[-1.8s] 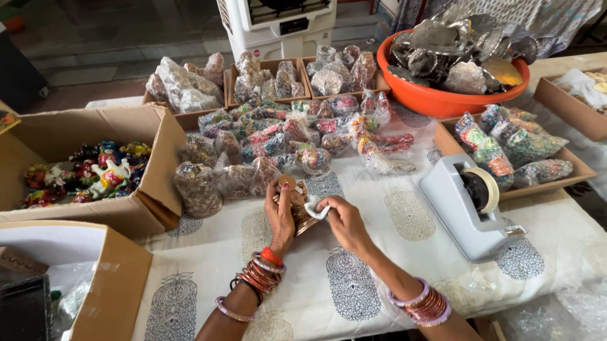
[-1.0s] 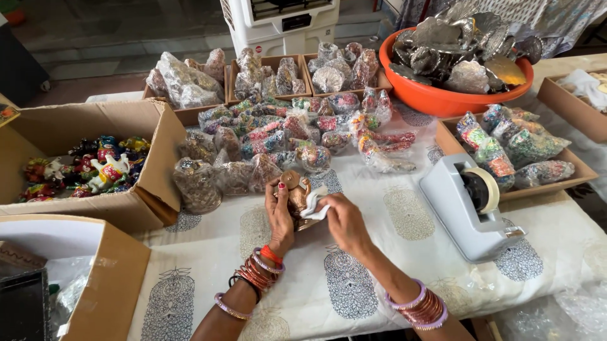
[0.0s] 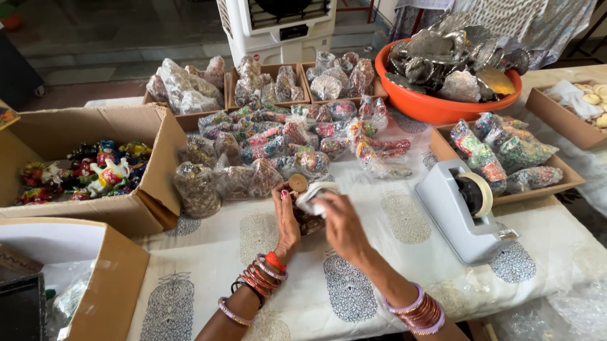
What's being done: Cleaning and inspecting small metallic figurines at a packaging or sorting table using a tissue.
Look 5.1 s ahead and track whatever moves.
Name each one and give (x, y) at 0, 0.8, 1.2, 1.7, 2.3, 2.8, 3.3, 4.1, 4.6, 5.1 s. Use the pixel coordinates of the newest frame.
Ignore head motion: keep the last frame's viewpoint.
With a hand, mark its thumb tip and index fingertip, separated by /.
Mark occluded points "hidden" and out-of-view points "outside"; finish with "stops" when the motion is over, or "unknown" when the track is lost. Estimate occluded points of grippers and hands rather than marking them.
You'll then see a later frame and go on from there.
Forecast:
copper-colored metal figurine: (303, 207) (313, 217) (298, 200) (318, 212) (308, 217) (300, 201) (302, 201) (303, 203) (307, 206) (310, 208)
white tissue: (314, 197) (315, 190) (317, 207) (325, 180) (314, 193) (314, 209) (321, 210) (321, 200) (321, 213) (321, 210)
left hand: (284, 194)/(290, 183) (294, 194)/(305, 186) (277, 192)/(280, 183) (312, 198)/(312, 187) (296, 193)/(302, 188) (286, 191)/(291, 188) (285, 190)/(291, 186) (289, 192)/(294, 187) (292, 195)/(297, 190) (294, 194)/(299, 190)
right hand: (328, 213)/(317, 202) (330, 214)/(310, 197) (334, 215)/(318, 210) (326, 205)/(329, 176) (315, 218)/(314, 190) (317, 221)/(316, 216) (323, 211)/(324, 209) (318, 214)/(319, 206) (319, 216)/(320, 210) (323, 213)/(323, 209)

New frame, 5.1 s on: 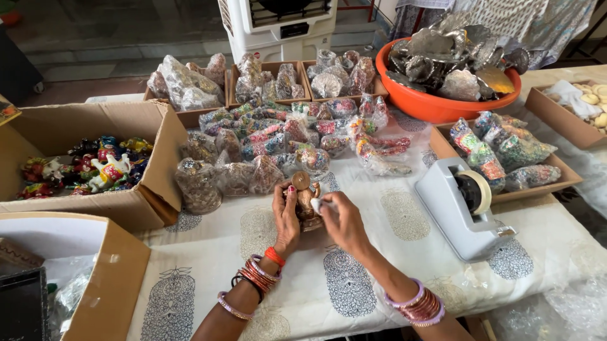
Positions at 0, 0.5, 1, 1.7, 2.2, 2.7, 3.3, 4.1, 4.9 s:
copper-colored metal figurine: (306, 203) (305, 202) (303, 202) (295, 213) (297, 220) (297, 217) (290, 208) (292, 209) (308, 223)
left hand: (290, 189)/(295, 185) (290, 189)/(295, 185) (282, 188)/(287, 185) (293, 193)/(282, 185) (287, 191)/(290, 178) (287, 190)/(292, 179) (278, 187)/(270, 173) (284, 186)/(286, 182) (304, 193)/(311, 195)
right hand: (320, 208)/(320, 203) (320, 209)/(321, 206) (323, 203)/(321, 202) (312, 212)/(309, 212) (313, 216)/(311, 215) (314, 214)/(315, 213) (311, 224)/(310, 220) (305, 228)/(306, 222) (323, 204)/(324, 198)

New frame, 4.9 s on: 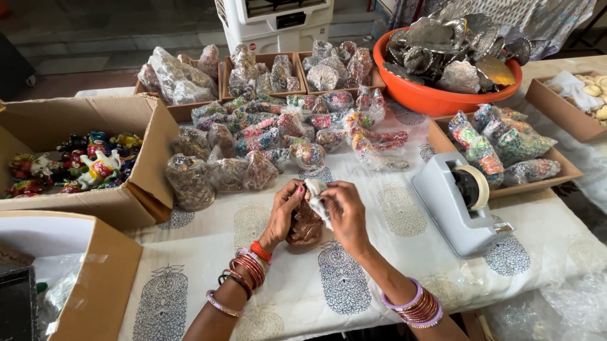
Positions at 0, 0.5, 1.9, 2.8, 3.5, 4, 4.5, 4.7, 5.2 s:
copper-colored metal figurine: (304, 220) (304, 216) (285, 196) (295, 207) (299, 213) (309, 217) (300, 220) (298, 219) (293, 211)
white tissue: (316, 196) (308, 194) (293, 216) (301, 209) (317, 203) (312, 202) (308, 200) (306, 202) (300, 211)
left hand: (301, 189)/(309, 191) (297, 185)/(307, 184) (267, 180)/(273, 175) (281, 186)/(291, 180) (282, 178)/(279, 181) (328, 217)/(308, 175) (297, 195)/(295, 187) (292, 191)/(292, 184) (286, 186)/(285, 182)
right hand: (320, 201)/(321, 195) (311, 214)/(309, 208) (307, 230)/(295, 228) (316, 215)/(310, 210) (323, 216)/(316, 206) (320, 222)/(315, 207) (313, 212)/(310, 208) (316, 209)/(312, 204) (310, 216)/(303, 214)

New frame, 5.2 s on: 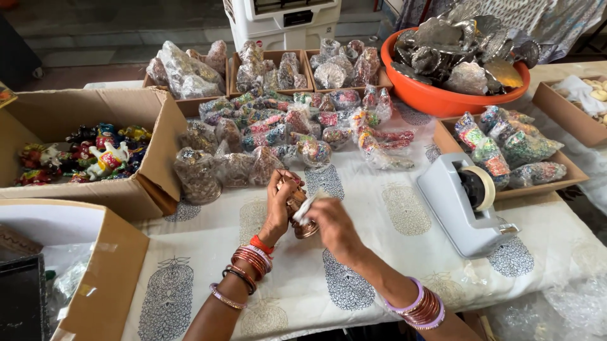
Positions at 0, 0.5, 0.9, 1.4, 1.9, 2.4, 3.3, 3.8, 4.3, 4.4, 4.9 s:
copper-colored metal figurine: (299, 208) (299, 207) (303, 208) (303, 208) (305, 206) (293, 205) (311, 197) stops
white tissue: (306, 208) (311, 201) (321, 196) (316, 198) (319, 193) (309, 199) (328, 193) (322, 192) (323, 193) (335, 188) (334, 188)
right hand: (316, 214)/(309, 212) (318, 214)/(313, 212) (326, 207)/(320, 203) (325, 207)/(318, 203) (327, 201)/(322, 196) (322, 208)/(319, 201) (333, 200)/(329, 195) (319, 214)/(322, 208) (320, 212)/(322, 203) (332, 199)/(334, 195) (325, 201)/(330, 195)

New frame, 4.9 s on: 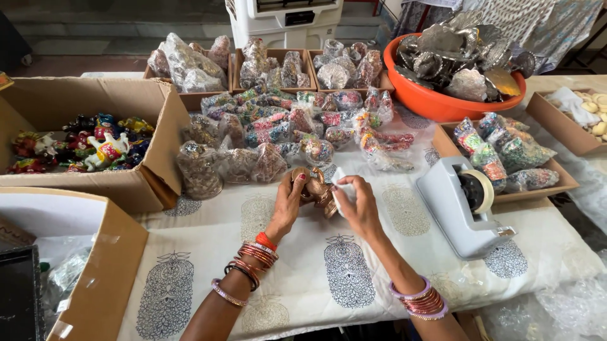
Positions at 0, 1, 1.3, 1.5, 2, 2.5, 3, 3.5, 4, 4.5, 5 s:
copper-colored metal figurine: (316, 189) (314, 190) (324, 195) (312, 188) (319, 194) (310, 208) (314, 208) (312, 205) (300, 202) (302, 196) (306, 198)
white tissue: (341, 184) (333, 191) (347, 204) (328, 194) (337, 190) (324, 203) (332, 200) (325, 199) (311, 205) (310, 200) (321, 194)
left hand: (299, 175)/(306, 173) (301, 176)/(306, 175) (307, 178)/(311, 171) (301, 178)/(307, 176) (303, 178)/(307, 169) (301, 177)/(298, 173) (304, 182)/(296, 178) (298, 182)/(293, 176) (305, 182)/(301, 181) (300, 177)/(303, 171) (294, 174)/(297, 167)
right hand: (332, 196)/(337, 190) (325, 207)/(329, 198) (348, 189)/(346, 193) (326, 206)/(333, 196) (341, 192)/(341, 192) (320, 206)/(322, 200) (328, 202)/(328, 199) (328, 197)/(326, 192) (313, 218)/(314, 208) (316, 213)/(313, 202) (326, 199)/(324, 193)

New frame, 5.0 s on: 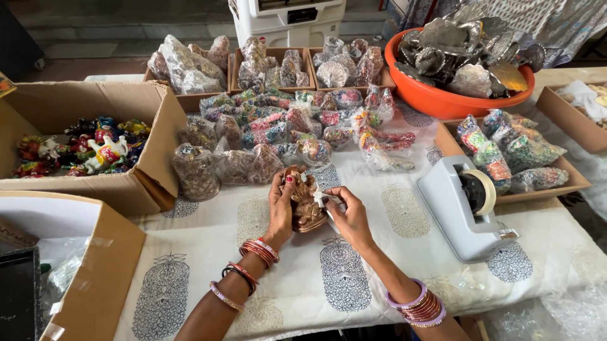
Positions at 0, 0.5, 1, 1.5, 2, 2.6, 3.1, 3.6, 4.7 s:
copper-colored metal figurine: (304, 202) (305, 201) (304, 200) (300, 198) (293, 194) (298, 200) (301, 200) (302, 201) (309, 202)
white tissue: (320, 198) (327, 209) (325, 206) (317, 202) (307, 204) (312, 205) (319, 203) (314, 210) (318, 201)
right hand: (325, 202)/(323, 196) (325, 203)/(323, 200) (325, 202)/(322, 201) (323, 204)/(319, 200) (314, 219)/(306, 213) (319, 214)/(313, 209) (325, 209)/(320, 203) (323, 215)/(315, 209) (320, 216)/(316, 210)

